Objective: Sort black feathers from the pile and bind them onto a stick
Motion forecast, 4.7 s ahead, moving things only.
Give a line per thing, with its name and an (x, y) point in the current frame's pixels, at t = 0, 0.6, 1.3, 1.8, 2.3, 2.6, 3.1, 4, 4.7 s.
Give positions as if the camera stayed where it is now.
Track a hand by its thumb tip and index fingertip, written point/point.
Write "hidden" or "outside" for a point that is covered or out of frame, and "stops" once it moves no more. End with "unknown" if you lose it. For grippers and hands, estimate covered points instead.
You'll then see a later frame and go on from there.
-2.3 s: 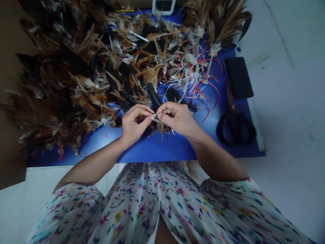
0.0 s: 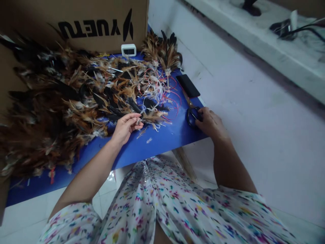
black-handled scissors: (193, 112) (200, 132) (162, 147) (160, 147) (160, 150) (159, 149) (159, 146) (180, 135) (192, 128)
brown feather tuft: hidden hidden hidden hidden hidden hidden (133, 122) (134, 121) (131, 129)
left hand: (139, 119)/(139, 116) (138, 116)/(136, 116) (133, 113)/(132, 115) (133, 116)/(135, 112) (133, 116)/(133, 111) (136, 119)/(134, 114) (138, 120)/(134, 116) (136, 117)/(132, 113) (129, 134)/(128, 130)
right hand: (196, 120)/(198, 112) (193, 145)/(186, 128) (163, 159)/(156, 148) (158, 157)/(155, 150) (161, 158)/(155, 153) (160, 155)/(154, 149) (156, 150)/(153, 147) (170, 136)/(173, 132) (186, 130)/(193, 122)

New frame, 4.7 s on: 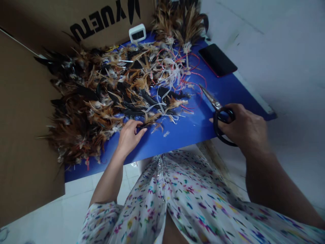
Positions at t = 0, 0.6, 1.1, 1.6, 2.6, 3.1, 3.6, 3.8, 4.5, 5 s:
black-handled scissors: (222, 117) (221, 117) (221, 115) (222, 112) (222, 111) (231, 115) stops
brown feather tuft: (146, 123) (138, 116) (104, 121) (32, 127) hidden hidden hidden hidden hidden hidden
small brown feather: hidden hidden hidden hidden (180, 103) (180, 103) (183, 97) (184, 92) (121, 127) (39, 129)
left hand: (144, 128)/(143, 125) (138, 124)/(136, 126) (106, 127)/(106, 131) (39, 138)/(35, 138) (161, 127)/(153, 109) (166, 116)/(160, 99) (157, 117)/(155, 108) (159, 116)/(158, 110) (127, 126)/(127, 127) (46, 130)/(18, 128)

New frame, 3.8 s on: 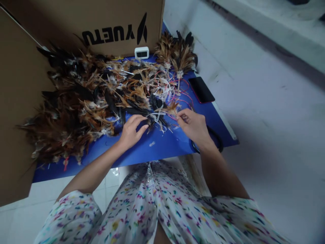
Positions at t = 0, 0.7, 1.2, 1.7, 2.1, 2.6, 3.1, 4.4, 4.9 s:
small brown feather: (173, 110) (112, 130) (21, 117) hidden hidden hidden hidden hidden hidden
light brown feather: hidden hidden hidden (126, 100) (118, 104) hidden hidden hidden hidden
bunch of long black feathers: hidden (120, 118) (120, 118) (120, 118) (120, 118) (120, 118) (120, 118) (120, 118) (115, 113)
left hand: (148, 125)/(148, 120) (117, 130)/(117, 131) (29, 120)/outside (122, 107)/(126, 100) (112, 103)/(114, 103) unknown
right hand: (177, 118)/(175, 118) (156, 136)/(154, 137) (161, 140)/(158, 140) (161, 139)/(159, 139) (161, 138)/(158, 139) (161, 138)/(158, 139) (172, 138)/(169, 135) (164, 126)/(163, 123) (146, 114)/(146, 114)

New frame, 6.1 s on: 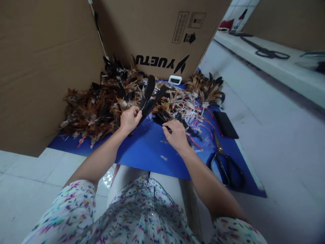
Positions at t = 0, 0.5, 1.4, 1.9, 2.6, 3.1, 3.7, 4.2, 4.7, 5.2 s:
bunch of long black feathers: (150, 97) (159, 105) (170, 114) (175, 115) (170, 118) (165, 112) (158, 102) (159, 104) (165, 106) (167, 108)
left hand: (140, 112)/(138, 113) (149, 120)/(148, 122) (152, 117)/(148, 120) (153, 120)/(149, 123) (156, 128)/(153, 131) (150, 118)/(147, 124) (147, 117)/(148, 119) (149, 119)/(150, 121) (154, 120)/(152, 123) (157, 123)/(153, 126)
right hand: (163, 127)/(161, 128) (149, 119)/(150, 121) (163, 110)/(161, 117) (168, 109)/(166, 113) (170, 108)/(170, 112) (191, 104)/(184, 108) (151, 124)/(154, 127) (153, 120)/(157, 122) stops

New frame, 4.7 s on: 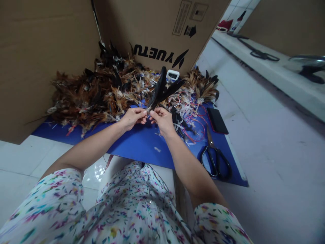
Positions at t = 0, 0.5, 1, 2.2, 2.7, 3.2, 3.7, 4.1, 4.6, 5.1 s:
white string: hidden hidden hidden hidden hidden (172, 129) (174, 127) (175, 127) (176, 121) (206, 107)
bunch of long black feathers: (162, 91) (164, 93) (171, 95) (166, 95) (165, 93) (140, 70) (127, 65) (134, 64) (137, 65) (138, 66)
left hand: (150, 111)/(147, 115) (152, 114)/(148, 117) (152, 117)/(150, 118) (152, 117)/(150, 121) (152, 116)/(148, 119) (143, 101)/(140, 106) (136, 95)/(135, 100) (139, 96)/(138, 102) stops
right hand: (149, 111)/(153, 112) (149, 111)/(153, 113) (152, 107)/(154, 115) (149, 112)/(150, 117) (150, 111)/(153, 115) (168, 115)/(166, 116) (183, 130)/(181, 130) (181, 131)/(181, 130) (180, 123)/(178, 123) (205, 112)/(202, 110)

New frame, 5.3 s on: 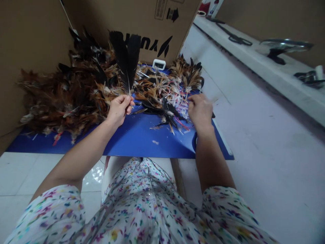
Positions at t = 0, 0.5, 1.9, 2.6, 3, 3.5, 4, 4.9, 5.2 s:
bunch of long black feathers: (126, 58) (130, 62) (163, 83) (161, 87) (165, 91) (165, 89) (158, 85) hidden hidden
single black feather: (172, 110) (159, 108) (165, 86) (169, 90) (172, 95) (172, 95) (171, 96) (121, 89) (103, 105)
left hand: (132, 95)/(132, 100) (135, 96)/(133, 102) (156, 107)/(150, 113) (155, 111)/(149, 118) (155, 111)/(149, 119) (156, 111)/(151, 118) (154, 108)/(149, 115) unknown
right hand: (190, 104)/(185, 101) (170, 111)/(168, 112) (153, 105)/(156, 108) (151, 110)/(154, 112) (150, 109)/(155, 113) (153, 105)/(156, 112) (154, 105)/(157, 107) (114, 106)/(122, 106) (114, 110)/(112, 106)

